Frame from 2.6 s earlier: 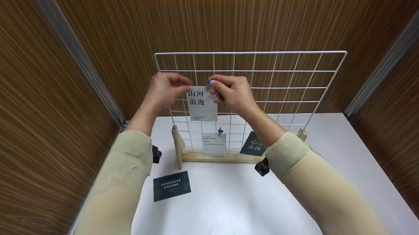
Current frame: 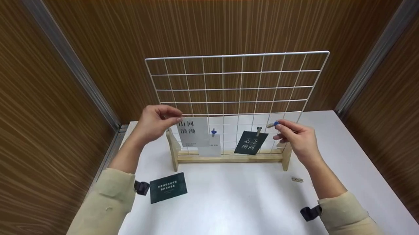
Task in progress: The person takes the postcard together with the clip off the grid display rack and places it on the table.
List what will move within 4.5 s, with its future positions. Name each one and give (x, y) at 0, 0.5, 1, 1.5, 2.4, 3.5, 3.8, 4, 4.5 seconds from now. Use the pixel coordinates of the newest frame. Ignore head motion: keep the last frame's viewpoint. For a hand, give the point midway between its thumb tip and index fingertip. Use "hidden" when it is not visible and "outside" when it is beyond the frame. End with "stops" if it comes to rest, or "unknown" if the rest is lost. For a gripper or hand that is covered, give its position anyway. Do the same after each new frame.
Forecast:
white postcard with large characters: (194, 132) (195, 150) (196, 158) (198, 166) (198, 173) (199, 184) (201, 185) stops
wooden clip with blue ornament: (273, 125) (285, 137) (292, 147) (300, 154) (307, 161) (304, 167) (304, 170) (303, 171) (301, 173)
left hand: (185, 116) (188, 133) (190, 140) (192, 148) (193, 156) (195, 163) (197, 164) stops
right hand: (281, 123) (292, 136) (299, 146) (306, 153) (313, 159) (310, 166) (310, 168) (309, 169) (307, 171)

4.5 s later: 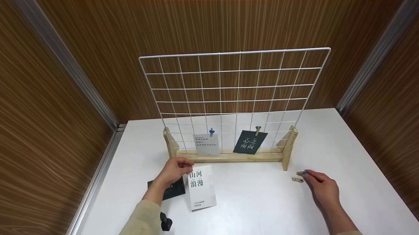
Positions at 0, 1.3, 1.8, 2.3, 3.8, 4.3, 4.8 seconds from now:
left hand: (196, 165) (197, 167) (197, 167) (196, 167) (193, 152) (192, 147) (193, 142)
right hand: (308, 171) (307, 172) (308, 171) (307, 171) (314, 166) (310, 161) (289, 155)

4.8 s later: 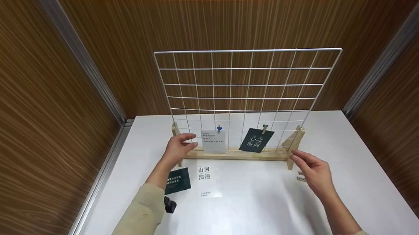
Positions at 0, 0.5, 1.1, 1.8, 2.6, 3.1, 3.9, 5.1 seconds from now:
white postcard with small text: (213, 142) (213, 142) (213, 142) (213, 142) (213, 143) (214, 143) (211, 147) (210, 150)
right hand: (296, 153) (267, 144) (240, 131) (227, 127) (221, 126) (222, 126) (222, 126) (227, 126)

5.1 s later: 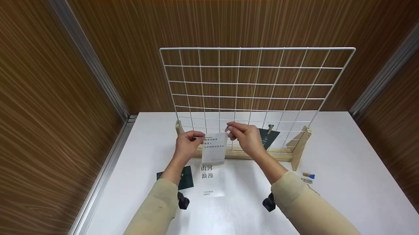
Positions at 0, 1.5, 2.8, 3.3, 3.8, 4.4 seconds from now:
white postcard with small text: (214, 148) (229, 159) (237, 174) (239, 179) stops
wooden clip with blue ornament: (228, 131) (286, 147) (321, 164) (319, 170) (316, 168) (315, 171)
left hand: (208, 135) (219, 145) (231, 155) (233, 159) (234, 160) (233, 163)
right hand: (232, 125) (293, 145) (326, 163) (325, 169) stops

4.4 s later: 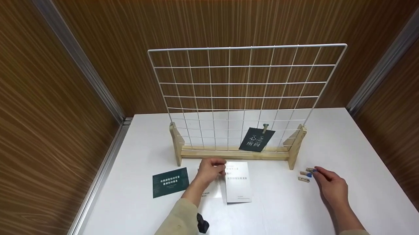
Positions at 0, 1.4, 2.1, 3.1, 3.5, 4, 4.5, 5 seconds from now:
left hand: (229, 164) (226, 154) (243, 137) (258, 130) stops
right hand: (318, 168) (320, 168) (321, 168) (309, 150) (289, 138) (275, 128) (270, 126) (269, 127)

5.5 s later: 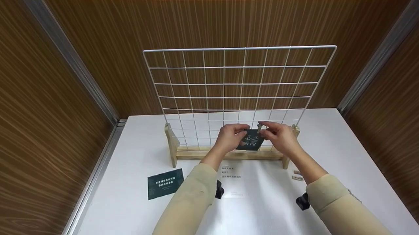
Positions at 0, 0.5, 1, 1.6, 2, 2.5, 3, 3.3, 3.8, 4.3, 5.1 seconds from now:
wooden clip with gray-green ornament: (259, 128) (260, 128) (260, 129) (260, 129) (260, 129) (259, 129) (259, 129) (258, 129) (258, 129) (266, 130) (292, 141)
right hand: (264, 125) (263, 124) (263, 125) (263, 126) (264, 125) (264, 125) (264, 124) (264, 124) (265, 124) (273, 127) (298, 139)

